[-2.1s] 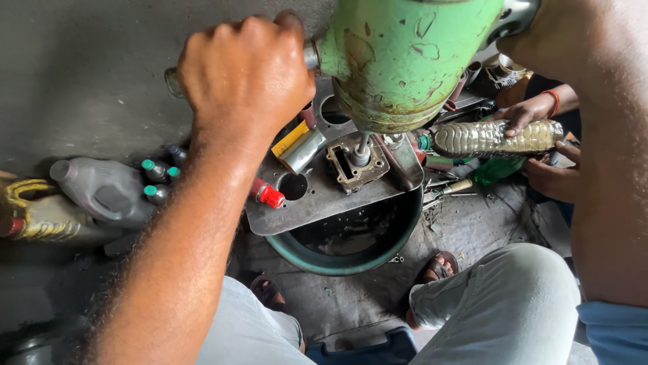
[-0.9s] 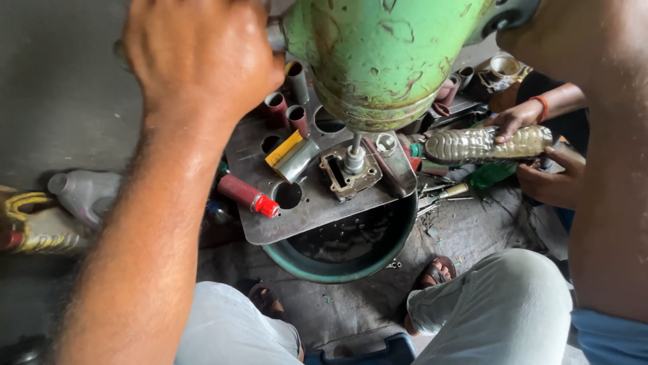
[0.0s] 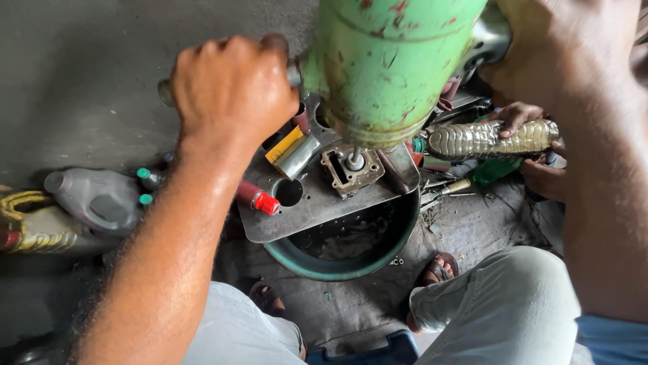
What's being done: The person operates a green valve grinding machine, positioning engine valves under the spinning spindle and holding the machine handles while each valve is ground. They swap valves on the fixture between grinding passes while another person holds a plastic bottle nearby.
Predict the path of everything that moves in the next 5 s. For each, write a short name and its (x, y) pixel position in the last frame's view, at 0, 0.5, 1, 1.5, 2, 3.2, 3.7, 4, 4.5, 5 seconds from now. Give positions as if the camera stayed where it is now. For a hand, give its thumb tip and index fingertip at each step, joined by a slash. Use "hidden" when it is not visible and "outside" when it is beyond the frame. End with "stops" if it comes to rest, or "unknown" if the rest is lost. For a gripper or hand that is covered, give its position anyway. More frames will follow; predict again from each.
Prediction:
green grinding machine with handles: (387, 63) (390, 50) (393, 54) (398, 60) (396, 51) (391, 60) (388, 52) (384, 49) (385, 53) (405, 57)
left hand: (266, 66)/(267, 54) (262, 43)/(251, 19) (264, 50)/(257, 27) (274, 69)/(271, 58) (257, 41)/(258, 32) (270, 61)/(268, 48) (260, 40)/(248, 18) (251, 35)/(235, 16) (257, 52)/(255, 26) (276, 64)/(275, 55)

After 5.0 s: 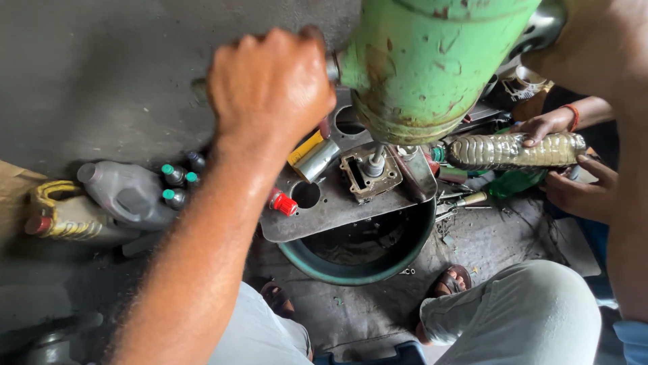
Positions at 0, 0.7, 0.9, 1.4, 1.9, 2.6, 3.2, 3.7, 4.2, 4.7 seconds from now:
green grinding machine with handles: (427, 63) (420, 55) (412, 61) (412, 57) (410, 57) (413, 58) (396, 50) (416, 46) (337, 36) (259, 25)
metal cylindrical honing tool: (375, 165) (374, 157) (372, 156) (367, 155) (366, 154) (375, 152) (366, 153) stops
left hand: (300, 64)/(300, 56) (290, 45)/(293, 21) (295, 54)/(292, 30) (283, 43)/(281, 26) (284, 31)/(286, 24) (291, 40)/(292, 28) unknown
right hand: (515, 59)/(525, 16) (530, 47)/(548, 20) (519, 57)/(521, 15) (574, 63)/(568, 37) (544, 65)/(519, 44) unknown

